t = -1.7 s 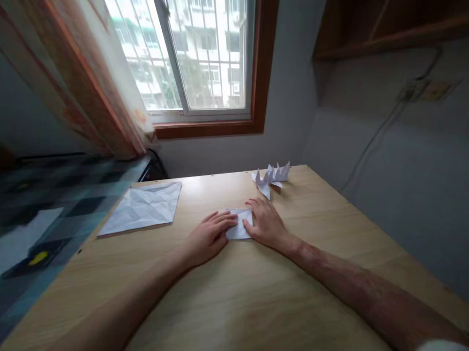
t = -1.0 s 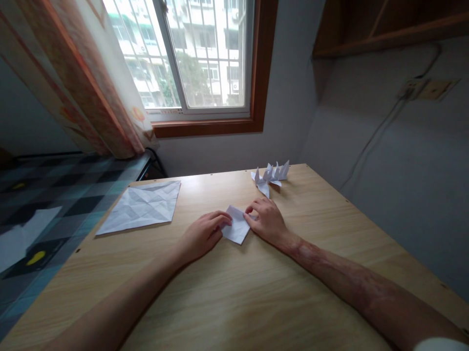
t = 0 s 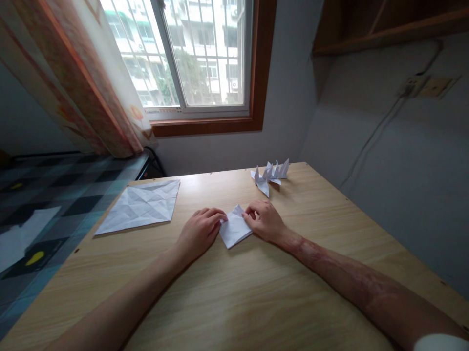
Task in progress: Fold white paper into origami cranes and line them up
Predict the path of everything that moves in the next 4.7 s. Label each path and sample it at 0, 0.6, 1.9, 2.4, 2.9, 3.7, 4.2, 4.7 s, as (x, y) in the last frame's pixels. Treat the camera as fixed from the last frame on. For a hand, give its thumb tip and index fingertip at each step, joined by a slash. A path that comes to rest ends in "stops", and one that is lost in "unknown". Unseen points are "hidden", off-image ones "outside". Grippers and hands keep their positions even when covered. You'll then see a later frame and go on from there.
partly folded white origami paper: (235, 228) (234, 226) (230, 217) (230, 216) (229, 216) (233, 219) stops
left hand: (220, 222)/(228, 222) (221, 221)/(227, 223) (228, 234)/(231, 225) unknown
right hand: (243, 215)/(248, 220) (249, 221)/(237, 225) (235, 246)/(225, 233) (237, 233)/(236, 230) (236, 232)/(241, 234) (234, 238)/(248, 237) (242, 226)/(238, 220) (242, 227)/(236, 211)

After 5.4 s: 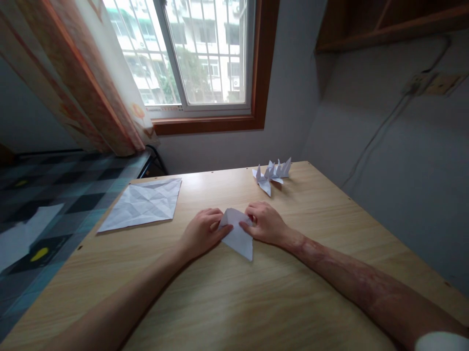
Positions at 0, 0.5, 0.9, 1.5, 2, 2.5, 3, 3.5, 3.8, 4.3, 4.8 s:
partly folded white origami paper: (237, 232) (230, 237) (233, 238) (227, 241) (226, 240) (223, 237) (226, 230) (229, 226) (228, 214) (229, 230) (232, 230)
left hand: (233, 225)/(227, 232) (233, 222)/(223, 234) (234, 226)/(224, 237) (228, 214)/(222, 233) (229, 224)/(222, 229) (224, 220)/(223, 223) (218, 259)/(235, 219) (222, 239)/(234, 225) (224, 222)/(229, 223) (231, 223)/(233, 221) (225, 222)/(225, 225)
right hand: (241, 223)/(251, 225) (235, 237)/(242, 234) (240, 226)/(250, 230) (238, 235)/(236, 236) (237, 237)/(231, 235) (235, 243)/(228, 233) (236, 238)/(235, 226) (240, 224)/(238, 226) (244, 221)/(236, 214) (250, 215)/(245, 198) (238, 228)/(245, 229)

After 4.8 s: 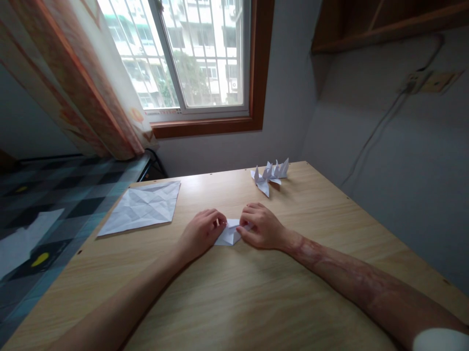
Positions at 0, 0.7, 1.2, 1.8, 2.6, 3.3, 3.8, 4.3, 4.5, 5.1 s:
partly folded white origami paper: (231, 232) (231, 231) (233, 226) (237, 229) (234, 228) (230, 228) (230, 228) (225, 224) (225, 224) (230, 225)
left hand: (224, 224)/(224, 227) (223, 229)/(225, 230) (225, 231)/(232, 225) (232, 238)/(232, 226) (223, 231)/(230, 223) (224, 238)/(227, 228) (228, 240)/(225, 228) (230, 243)/(228, 227) (230, 240)/(228, 226) (227, 231)/(226, 231)
right hand: (236, 230)/(244, 231) (238, 231)/(243, 237) (241, 222)/(239, 224) (248, 223)/(248, 225) (244, 232)/(238, 230) (241, 238)/(225, 225) (235, 249)/(230, 236) (235, 258)/(229, 240) (232, 244)/(230, 242) (243, 229)/(235, 218)

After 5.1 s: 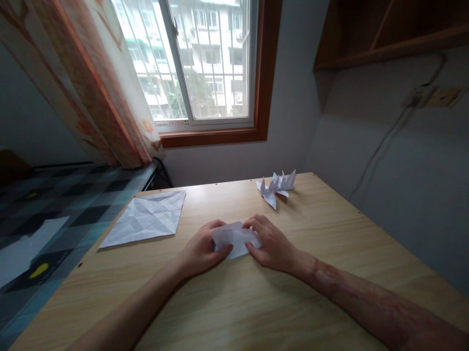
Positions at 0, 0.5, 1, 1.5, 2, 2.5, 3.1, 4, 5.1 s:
partly folded white origami paper: (236, 239) (235, 244) (231, 245) (229, 244) (230, 247) (233, 252) (235, 237) (238, 238) (238, 240)
left hand: (233, 246)/(232, 245) (232, 233)/(226, 245) (231, 232)/(225, 243) (225, 222)/(218, 241) (229, 226)/(226, 241) (223, 230)/(222, 226) (226, 245)/(233, 244) (230, 241)/(237, 244) (232, 242)/(234, 240)
right hand: (250, 243)/(242, 231) (246, 244)/(232, 232) (243, 249)/(227, 235) (244, 251)/(228, 233) (239, 262)/(229, 245) (242, 263)/(238, 246) (249, 247)/(240, 245) (247, 238)/(243, 242) (242, 243)/(240, 237)

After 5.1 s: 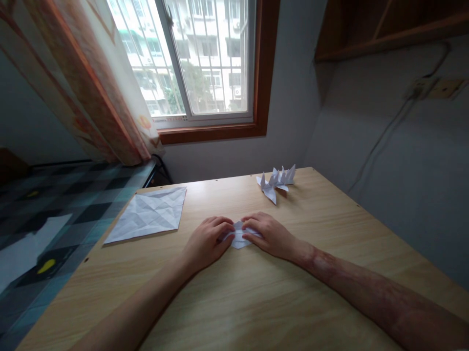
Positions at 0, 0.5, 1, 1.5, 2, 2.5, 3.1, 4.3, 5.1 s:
left hand: (233, 235)/(236, 234) (233, 236)/(234, 236) (232, 246)/(240, 239) (230, 239)/(234, 241) (226, 231)/(230, 233) (229, 232)/(227, 232) (230, 231)/(231, 231) (233, 235)/(237, 237) (235, 241)/(243, 240)
right hand: (243, 237)/(241, 230) (243, 239)/(241, 238) (245, 237)/(240, 237) (244, 255)/(237, 242) (243, 248)/(232, 227) (249, 225)/(243, 222) (247, 225)/(255, 234) (245, 232)/(246, 234) (247, 232)/(237, 223)

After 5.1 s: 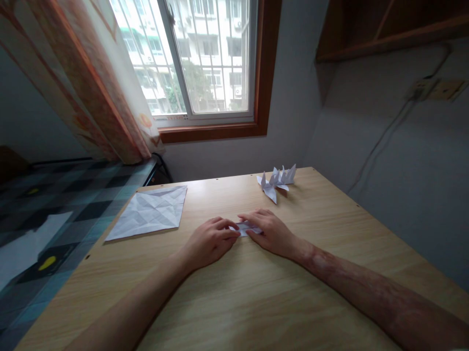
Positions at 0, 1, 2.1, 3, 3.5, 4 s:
right hand: (247, 231)/(237, 222) (245, 236)/(245, 236) (246, 229)/(244, 232) (243, 236)/(247, 238) stops

